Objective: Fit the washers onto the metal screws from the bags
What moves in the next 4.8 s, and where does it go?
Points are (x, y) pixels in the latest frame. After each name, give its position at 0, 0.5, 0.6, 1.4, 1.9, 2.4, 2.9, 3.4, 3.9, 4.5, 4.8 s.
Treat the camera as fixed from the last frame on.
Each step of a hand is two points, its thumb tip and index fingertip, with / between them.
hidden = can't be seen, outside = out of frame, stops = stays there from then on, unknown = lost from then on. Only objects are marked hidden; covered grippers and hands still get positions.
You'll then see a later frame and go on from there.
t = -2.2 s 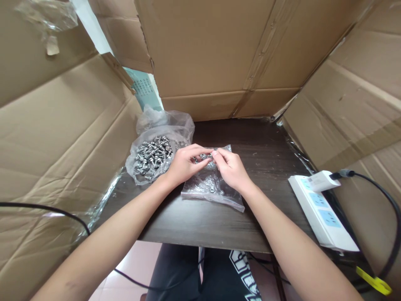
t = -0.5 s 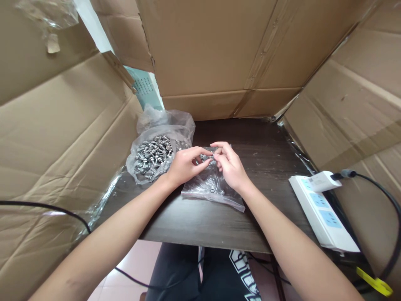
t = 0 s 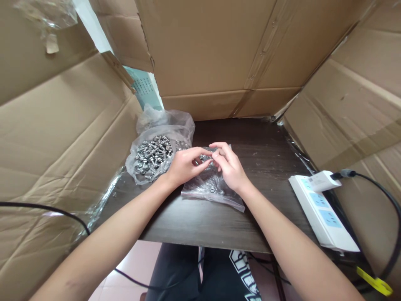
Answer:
right hand: (213, 155)/(210, 148) (212, 154)/(209, 149) (212, 155)/(209, 148) (214, 150)/(212, 140) (214, 150)/(215, 139) (211, 156)/(215, 140) (213, 153)/(211, 146) stops

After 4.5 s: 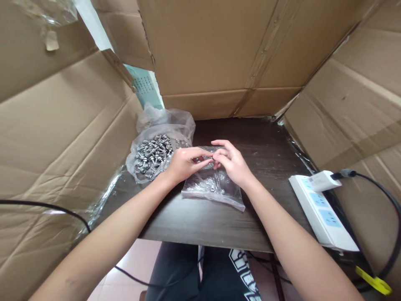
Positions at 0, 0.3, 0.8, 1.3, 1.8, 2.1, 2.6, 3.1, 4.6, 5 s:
right hand: (214, 150)/(211, 146) (214, 149)/(210, 147) (214, 151)/(211, 149) (213, 150)/(212, 149) (217, 170)/(228, 184) (212, 179)/(216, 191) (215, 184)/(218, 194) (227, 171)/(223, 188) (244, 140)/(229, 168) (244, 140)/(230, 167)

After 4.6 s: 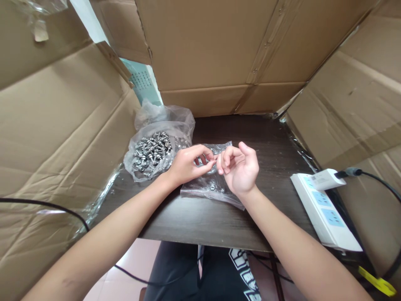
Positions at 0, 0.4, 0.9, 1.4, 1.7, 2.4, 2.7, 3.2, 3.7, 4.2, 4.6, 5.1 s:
metal screw: hidden hidden hidden hidden hidden (208, 163) (207, 161) (208, 156) stops
left hand: (213, 162)/(212, 161) (214, 161)/(212, 160) (216, 160)/(211, 159) (215, 160)/(213, 158) (215, 157)/(211, 157) (206, 164)/(207, 162) (205, 162)/(207, 159) (206, 159)/(208, 155) stops
right hand: (245, 137)/(230, 166) (246, 137)/(230, 166) (244, 140)/(232, 167) (245, 134)/(235, 163) (235, 137)/(228, 162) (211, 165)/(211, 163) (210, 162)/(209, 162) (209, 156)/(210, 154) (210, 155)/(210, 153) (209, 154)/(208, 153) (211, 159)/(212, 142) (212, 156)/(212, 143)

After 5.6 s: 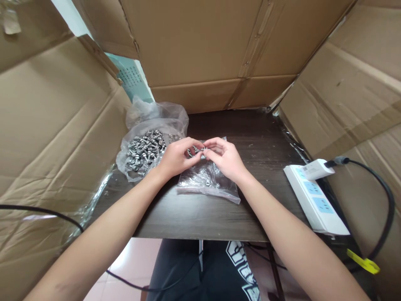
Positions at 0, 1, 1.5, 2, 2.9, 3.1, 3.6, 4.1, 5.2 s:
right hand: (202, 151)/(203, 147) (202, 152)/(204, 148) (205, 151)/(204, 145) (208, 149)/(204, 140) (207, 146)/(202, 142) (207, 148)/(203, 141) (208, 143)/(202, 144) (209, 147)/(206, 137) (208, 150)/(204, 138)

